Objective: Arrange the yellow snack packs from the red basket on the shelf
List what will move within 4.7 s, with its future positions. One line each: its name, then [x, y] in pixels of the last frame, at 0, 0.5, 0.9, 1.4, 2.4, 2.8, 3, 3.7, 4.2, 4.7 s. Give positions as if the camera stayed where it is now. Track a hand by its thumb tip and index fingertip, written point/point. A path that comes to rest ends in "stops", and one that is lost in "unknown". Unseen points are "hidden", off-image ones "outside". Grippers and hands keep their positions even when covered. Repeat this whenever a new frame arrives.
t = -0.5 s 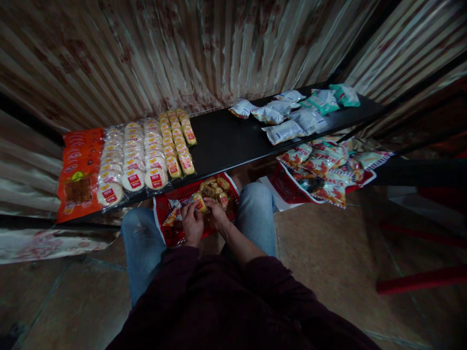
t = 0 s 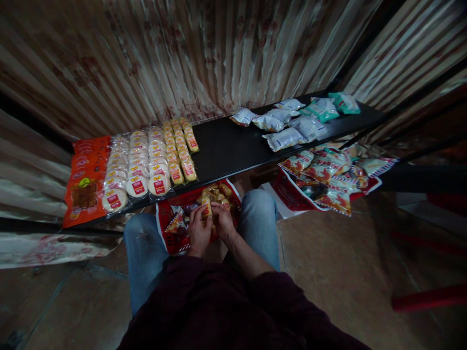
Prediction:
yellow snack pack with red label: [207, 207] [215, 198] [217, 193] [214, 173] [200, 149] [195, 148] stops
left hand: [207, 217]/[207, 207] [213, 216]/[216, 201] [214, 211]/[217, 197] [214, 193]/[218, 181] [211, 161]/[209, 154] [209, 158]/[206, 150] [208, 158]/[206, 151] [206, 157]/[204, 148] [207, 157]/[204, 148] [210, 161]/[206, 152]
right hand: [212, 208]/[213, 204] [220, 202]/[219, 197] [221, 196]/[220, 192] [219, 178]/[217, 174] [206, 157]/[204, 149] [202, 151]/[198, 149] [202, 151]/[197, 149] [199, 150]/[194, 144] [199, 149]/[194, 144] [202, 153]/[198, 146]

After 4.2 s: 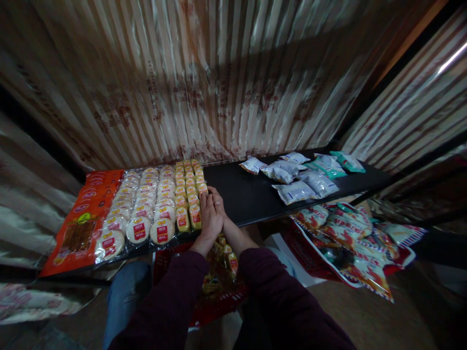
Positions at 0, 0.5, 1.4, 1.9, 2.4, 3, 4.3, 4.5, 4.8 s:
yellow snack pack with red label: hidden hidden hidden [208, 267] [203, 268] [202, 273] [195, 265] stops
left hand: [216, 204]/[213, 193] [219, 208]/[215, 198] [207, 274]/[210, 267] [209, 281]/[208, 266] [202, 273]/[201, 260] [190, 264]/[193, 262] [190, 266]/[189, 260] stops
right hand: [208, 194]/[203, 189] [210, 198]/[206, 190] [218, 268]/[214, 258] [212, 270]/[210, 264] [212, 257]/[212, 249] [206, 261]/[206, 262] unknown

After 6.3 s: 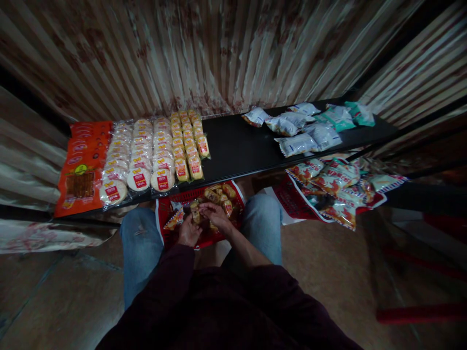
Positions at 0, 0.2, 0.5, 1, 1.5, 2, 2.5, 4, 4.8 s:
yellow snack pack with red label: [196, 211] [197, 211] [201, 207] [212, 202] [224, 200] [232, 194] [223, 168] [207, 154] [207, 153]
left hand: [193, 215]/[197, 211] [195, 215]/[198, 212] [198, 214]/[199, 208] [208, 214]/[207, 206] [220, 217]/[221, 205] [226, 214]/[227, 200] [220, 193]/[222, 180] [217, 167]/[213, 157] [218, 168]/[213, 158]
right hand: [199, 209]/[199, 208] [201, 209]/[201, 211] [204, 209]/[202, 209] [213, 202]/[214, 196] [228, 201]/[227, 194] [233, 199]/[235, 188] [226, 173]/[227, 164] [212, 161]/[210, 153] [213, 162]/[210, 154]

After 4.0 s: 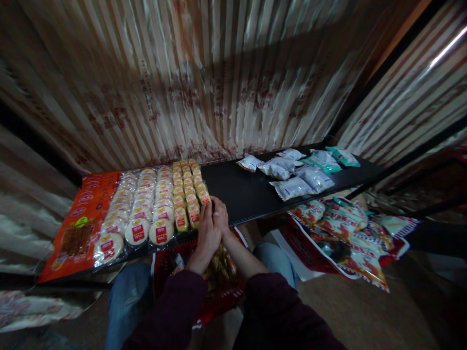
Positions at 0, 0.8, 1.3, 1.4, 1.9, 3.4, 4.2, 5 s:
left hand: [215, 215]/[211, 203] [216, 216]/[211, 205] [216, 215]/[214, 205] [216, 215]/[213, 205] [213, 224]/[217, 207] [213, 223]/[210, 207] [212, 223]/[209, 206] [208, 280]/[212, 268]
right hand: [210, 207]/[208, 199] [211, 208]/[208, 200] [214, 208]/[210, 199] [217, 206]/[212, 198] [218, 190]/[211, 189] [211, 171]/[207, 170] [204, 165]/[197, 168] [221, 241]/[215, 245]

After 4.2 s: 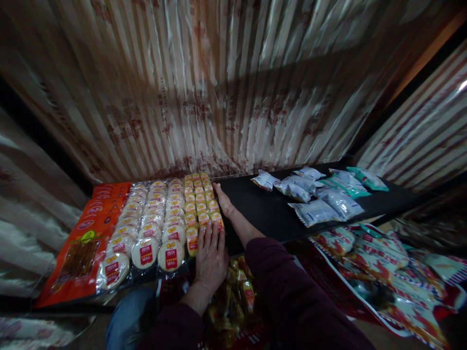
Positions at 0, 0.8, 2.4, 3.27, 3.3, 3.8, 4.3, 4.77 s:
left hand: [227, 249]/[223, 229] [220, 320]/[224, 303] [214, 318]/[216, 299] [210, 310]/[210, 311] [210, 311]/[210, 312] [200, 299]/[200, 292] [205, 304]/[204, 292] [207, 307]/[202, 296]
right hand: [218, 182]/[210, 184] [236, 272]/[229, 275] [219, 306]/[219, 291] unknown

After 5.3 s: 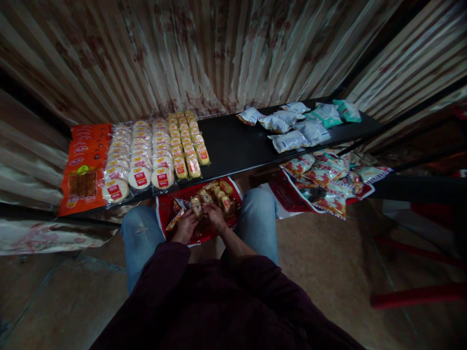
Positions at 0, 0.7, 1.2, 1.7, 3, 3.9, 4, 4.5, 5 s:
yellow snack pack with red label: [196, 206] [195, 209] [198, 206] [205, 200] [219, 180] [208, 158] stops
left hand: [196, 215]/[194, 208] [197, 219]/[196, 211] [199, 214]/[198, 205] [203, 215]/[206, 206] [212, 197]/[217, 186] [211, 168]/[211, 163] [210, 169]/[210, 163] [208, 173]/[212, 165] [210, 173]/[211, 166]
right hand: [201, 204]/[202, 205] [199, 205]/[198, 206] [202, 209]/[202, 203] [204, 208]/[204, 205] [220, 189]/[221, 180] [211, 166]/[212, 158] [210, 166]/[211, 159] [210, 169]/[210, 157] [212, 169]/[209, 159]

